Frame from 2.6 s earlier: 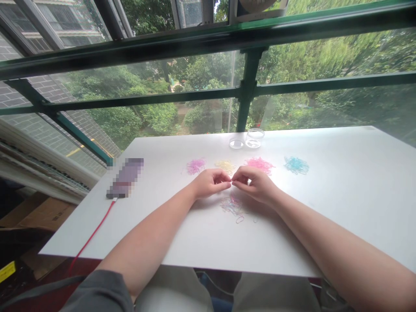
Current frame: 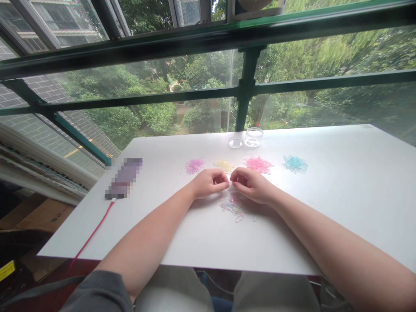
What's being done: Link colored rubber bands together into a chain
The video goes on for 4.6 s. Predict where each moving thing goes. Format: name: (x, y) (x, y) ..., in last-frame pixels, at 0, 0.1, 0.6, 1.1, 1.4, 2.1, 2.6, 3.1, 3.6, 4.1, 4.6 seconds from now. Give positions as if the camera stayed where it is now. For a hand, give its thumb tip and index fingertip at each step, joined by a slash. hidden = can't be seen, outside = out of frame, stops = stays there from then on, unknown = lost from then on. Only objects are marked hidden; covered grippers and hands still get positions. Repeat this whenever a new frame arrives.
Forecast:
right hand: (236, 186)/(233, 184) (235, 186)/(233, 184) (235, 186)/(235, 186) (236, 184)/(235, 185) (241, 176)/(241, 178) (236, 186)/(236, 187) (236, 186)/(237, 187) (236, 187)/(238, 188) (236, 187)/(238, 188) stops

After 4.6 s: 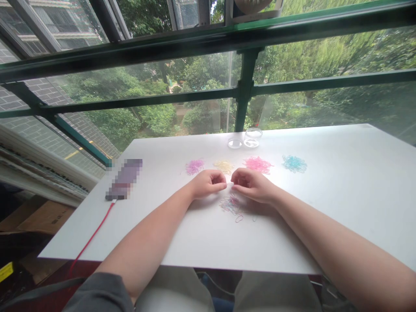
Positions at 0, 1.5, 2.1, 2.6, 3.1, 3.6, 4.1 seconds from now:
right hand: (235, 188)/(236, 186) (236, 188)/(237, 189) (236, 189)/(237, 190) (236, 189)/(237, 190) (236, 187)/(239, 188) (242, 189)/(243, 188) (244, 188)/(248, 186)

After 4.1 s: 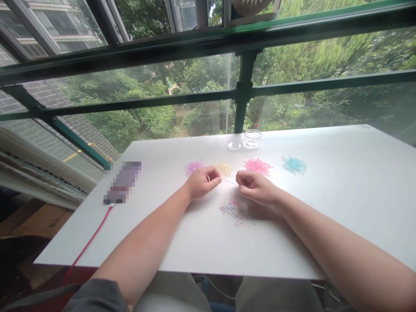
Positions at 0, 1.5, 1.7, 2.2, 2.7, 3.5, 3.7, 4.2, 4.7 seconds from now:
small purple rubber band: (229, 182) (194, 165) (194, 165) (194, 165) hidden hidden hidden hidden hidden
small purple rubber band: hidden hidden hidden hidden (232, 194) (234, 185) (232, 184) (230, 185) (231, 188)
left hand: (221, 182)/(219, 183) (193, 167)/(193, 168) (191, 167)/(193, 166) (188, 167)/(194, 163) (189, 162)/(190, 157) (224, 185)/(225, 181) (230, 190)/(231, 187) (226, 188)/(227, 190) (228, 189)/(227, 190)
right hand: (243, 190)/(247, 189) (240, 189)/(243, 190) (240, 189)/(243, 190) (240, 189)/(242, 190) (240, 197)/(234, 197) (237, 186)/(237, 187) (235, 187)/(236, 188) (238, 186)/(235, 188) (237, 190)/(237, 191)

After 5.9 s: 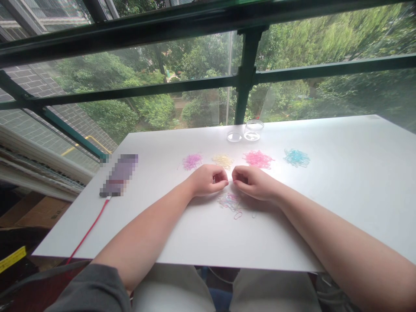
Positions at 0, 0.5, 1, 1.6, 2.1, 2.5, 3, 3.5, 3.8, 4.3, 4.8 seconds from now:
left hand: (226, 184)/(225, 184) (226, 184)/(225, 184) (225, 183)/(224, 184) (225, 183)/(224, 183) (224, 185)/(226, 183) (226, 184)/(226, 185) (225, 184)/(225, 185) (226, 182)/(225, 184) (225, 183)/(225, 185) (218, 180)/(217, 181) (228, 185)/(227, 184)

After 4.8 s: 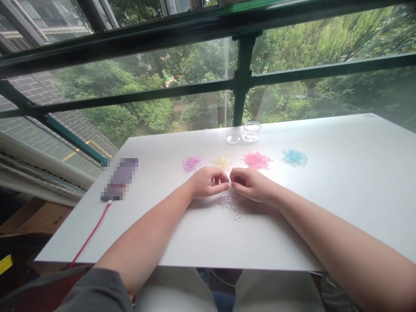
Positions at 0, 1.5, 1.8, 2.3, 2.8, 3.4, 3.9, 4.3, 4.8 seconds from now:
left hand: (227, 187)/(227, 185) (226, 183)/(229, 186) (226, 185)/(228, 186) (226, 182)/(228, 185) (226, 185)/(227, 186) (228, 187)/(224, 187) (226, 178)/(223, 179) (227, 183)/(224, 184) (226, 184)/(225, 184)

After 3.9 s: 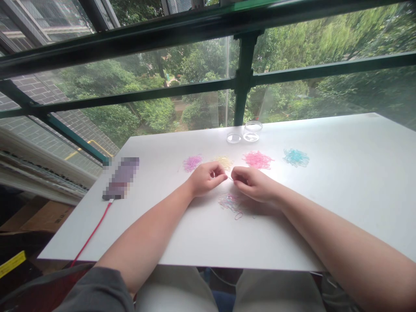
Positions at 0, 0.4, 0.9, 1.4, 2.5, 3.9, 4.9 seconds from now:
small purple rubber band: (230, 179) (231, 181) (230, 182) (230, 181) (230, 184) (213, 170) hidden
left hand: (226, 177)/(224, 178) (228, 183)/(225, 184) (227, 184)/(226, 183) (228, 182)/(225, 184) (227, 186)/(225, 186) (211, 170)/(211, 171) (187, 154)/(192, 149)

